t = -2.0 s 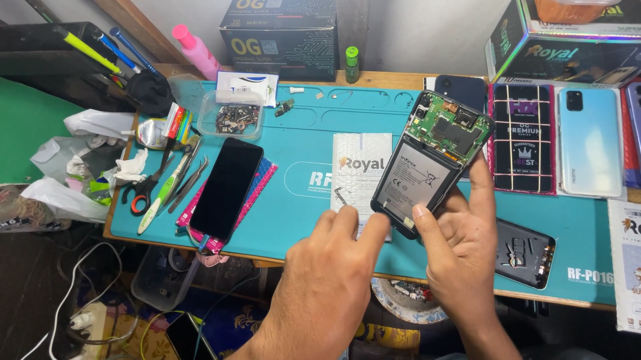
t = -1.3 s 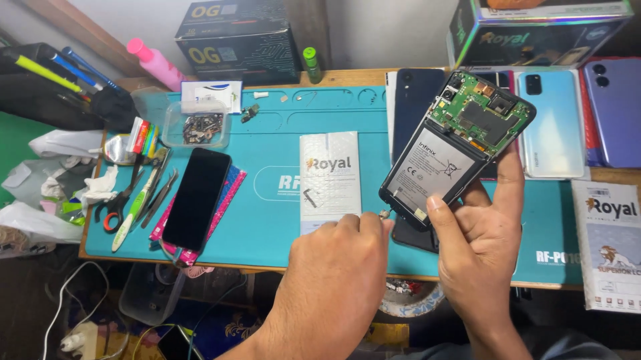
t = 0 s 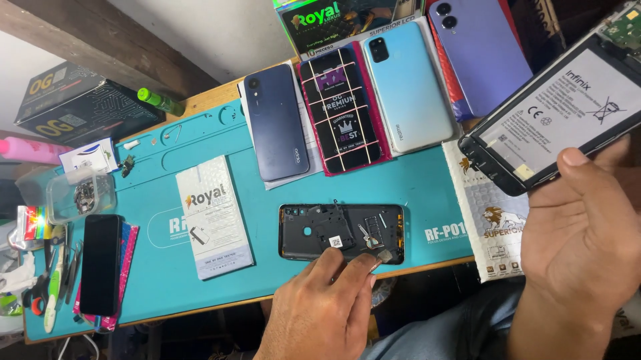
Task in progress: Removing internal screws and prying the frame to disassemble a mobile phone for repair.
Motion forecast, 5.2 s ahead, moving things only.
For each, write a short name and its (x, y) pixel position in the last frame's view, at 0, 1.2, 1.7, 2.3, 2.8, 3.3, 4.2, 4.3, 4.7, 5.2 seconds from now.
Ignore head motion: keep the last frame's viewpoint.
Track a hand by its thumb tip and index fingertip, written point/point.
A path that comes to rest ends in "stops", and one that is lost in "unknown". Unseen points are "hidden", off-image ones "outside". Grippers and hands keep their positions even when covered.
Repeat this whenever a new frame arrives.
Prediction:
opened Infinix phone with exposed battery: (573, 100) (497, 117) (440, 137) (224, 215) (187, 222) (177, 226) (197, 200) (195, 201) (197, 203) (202, 199)
small metal screwdriver: (373, 263) (309, 269) (225, 309) outside outside outside outside outside (23, 343) (59, 323)
left hand: (369, 279)/(378, 254) (325, 271)/(333, 250) (284, 283)/(289, 262) (152, 315)/(161, 291) (95, 333)/(105, 307) (94, 333)/(95, 312) (144, 311)/(151, 290) (145, 309)/(150, 289) (151, 313)/(151, 291) (174, 309)/(178, 284)
right hand: (570, 158)/(614, 90) (479, 194)/(504, 138) (422, 210)/(437, 234) (224, 246)/(222, 242) (197, 247)/(193, 250) (187, 251)/(184, 255) (196, 246)/(223, 160) (195, 247)/(221, 162) (198, 249)/(224, 168) (202, 246)/(227, 167)

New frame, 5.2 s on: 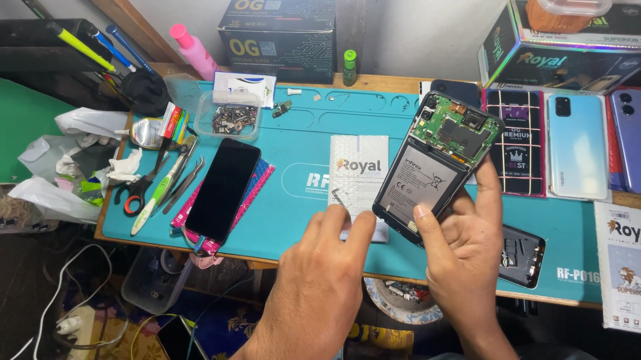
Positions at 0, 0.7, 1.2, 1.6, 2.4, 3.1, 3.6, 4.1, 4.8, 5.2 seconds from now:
opened Infinix phone with exposed battery: (439, 167) (443, 163) (454, 160) (454, 161) (471, 194) (474, 220) (474, 226) (606, 266) outside (606, 287)
small metal screwdriver: (361, 226) (367, 220) (366, 225) (375, 219) (305, 164) (300, 166) stops
left hand: (344, 255)/(365, 233) (369, 229)/(350, 253) (383, 239)/(361, 198) (374, 228)/(360, 248) (303, 172)/(303, 155) (339, 171)/(332, 153) (422, 260)/(426, 276) (466, 256)/(462, 258) (480, 252)/(464, 209) (481, 239)/(469, 221)
right hand: (420, 208)/(482, 150) (424, 204)/(486, 151) (432, 204)/(494, 149) (431, 205)/(496, 150) (466, 224)/(502, 168) (491, 249)/(505, 188) (486, 268)/(512, 196) (615, 278)/outside outside (623, 296)/outside

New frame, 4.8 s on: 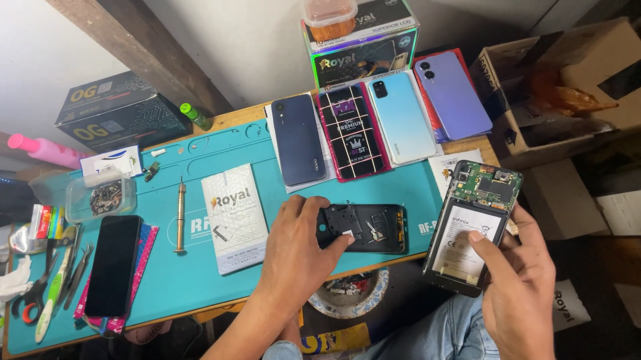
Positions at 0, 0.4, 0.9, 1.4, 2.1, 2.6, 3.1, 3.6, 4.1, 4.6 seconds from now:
opened Infinix phone with exposed battery: (473, 227) (440, 230) (375, 259) (357, 262) (288, 250) (286, 247) (269, 257) (266, 278) (270, 278) (273, 276)
black plastic motherboard cover with QR sticker: (342, 223) (338, 228) (291, 225) (256, 234) (253, 240) (247, 255) (229, 250) (248, 242) (253, 242) (257, 240)
left hand: (349, 236)/(327, 204) (338, 226)/(324, 214) (286, 224)/(287, 204) (250, 235)/(254, 216) (237, 255)/(236, 243) (240, 285)/(226, 242) (229, 277)/(211, 237) (239, 269)/(216, 227) (243, 270)/(218, 227) (233, 256)/(242, 242)
right hand: (478, 233)/(500, 199) (446, 234)/(464, 199) (378, 233)/(371, 219) (357, 235)/(357, 215) (280, 249)/(285, 237) (280, 248)/(287, 262) (262, 256)/(269, 202) (280, 252)/(278, 220) (287, 247)/(287, 222) (287, 242)/(282, 225)

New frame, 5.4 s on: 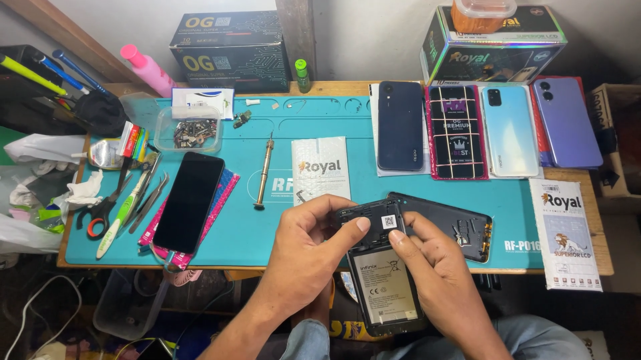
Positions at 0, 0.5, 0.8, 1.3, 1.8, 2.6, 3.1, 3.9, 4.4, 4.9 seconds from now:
opened Infinix phone with exposed battery: (380, 267) (377, 264) (375, 262) (373, 261) (372, 262) (387, 249) (381, 248) (369, 272) stops
black plastic motherboard cover with QR sticker: (370, 224) (370, 232) (368, 233) (365, 233) (364, 234) (389, 210) (382, 210) (360, 231) stops
left hand: (367, 220)/(366, 221) (373, 219)/(379, 218) (371, 218)/(380, 218) (372, 217)/(382, 219) (369, 220)/(381, 221) (361, 230)/(364, 215) (358, 224)/(363, 220) (375, 220)/(374, 215) (378, 216)/(377, 213) (380, 214)/(380, 220)
right hand: (394, 231)/(374, 232) (387, 240)/(372, 238) (388, 234)/(370, 230) (386, 235)/(367, 232) (385, 236)/(366, 232) (410, 223)/(391, 201) (406, 234)/(390, 207) (383, 245)/(362, 233) (387, 240)/(369, 239) (386, 241)/(363, 232)

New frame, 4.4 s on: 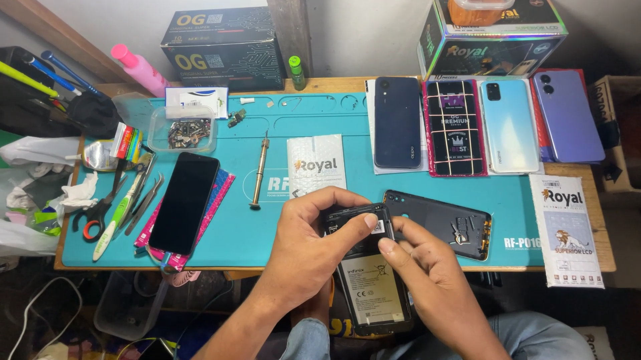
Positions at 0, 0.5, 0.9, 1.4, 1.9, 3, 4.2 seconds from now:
opened Infinix phone with exposed battery: (368, 270) (368, 271) (365, 269) (375, 268) (391, 259) (566, 179) (604, 189)
small metal screwdriver: (259, 172) (259, 172) (259, 172) (259, 172) (259, 172) (264, 164) (473, 224)
black plastic motherboard cover with QR sticker: (358, 228) (357, 232) (352, 234) (367, 232) (391, 217) (600, 135) (638, 153)
left hand: (374, 215)/(372, 212) (376, 213)/(376, 219) (373, 222)/(377, 227) (371, 215)/(380, 217) (368, 231)/(371, 229) (263, 169)/(261, 151) (461, 230)/(474, 219)
right hand: (383, 239)/(365, 239) (382, 241)/(360, 231) (380, 248)/(360, 238) (392, 241)/(368, 231) (417, 226)/(393, 215) (635, 198)/(614, 184) outside

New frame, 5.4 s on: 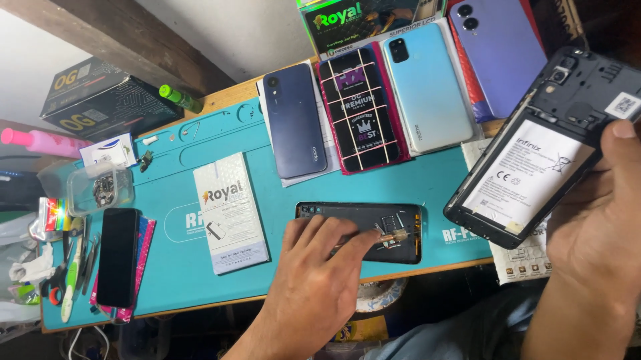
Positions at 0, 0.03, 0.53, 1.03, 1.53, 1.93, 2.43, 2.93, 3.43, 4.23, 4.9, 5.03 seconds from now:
opened Infinix phone with exposed battery: (546, 150) (546, 148) (572, 153) (575, 160) (343, 251) (221, 266) (207, 273) (213, 269) (217, 267) (202, 278) (200, 263) (205, 263)
small metal screwdriver: (379, 240) (380, 240) (281, 241) (305, 245) (192, 265) (141, 286) (121, 299) (114, 308) (95, 317) (42, 346) (1, 359) outside
black plastic motherboard cover with QR sticker: (588, 90) (588, 88) (609, 88) (486, 136) (338, 195) (213, 222) (196, 232) (204, 225) (207, 224) (190, 237) (193, 231) (198, 231)
left hand: (357, 247)/(377, 232) (360, 251)/(380, 235) (288, 248)/(298, 230) (322, 253)/(338, 234) (218, 254)/(233, 239) (186, 272)/(205, 253) (181, 282)/(199, 264) (178, 288)/(195, 273) (168, 292)/(187, 276) (136, 307)/(141, 291) (113, 312)/(122, 300) (111, 313)/(119, 301)
right hand: (617, 128)/(605, 91) (618, 127)/(603, 95) (630, 184)/(613, 160) outside/(617, 121) (369, 208)/(366, 185) (224, 241)/(218, 234) (209, 244)/(208, 250) (217, 235)/(216, 240) (220, 234)/(219, 239) (200, 246)/(208, 185) (202, 254)/(206, 222) (205, 255)/(214, 221)

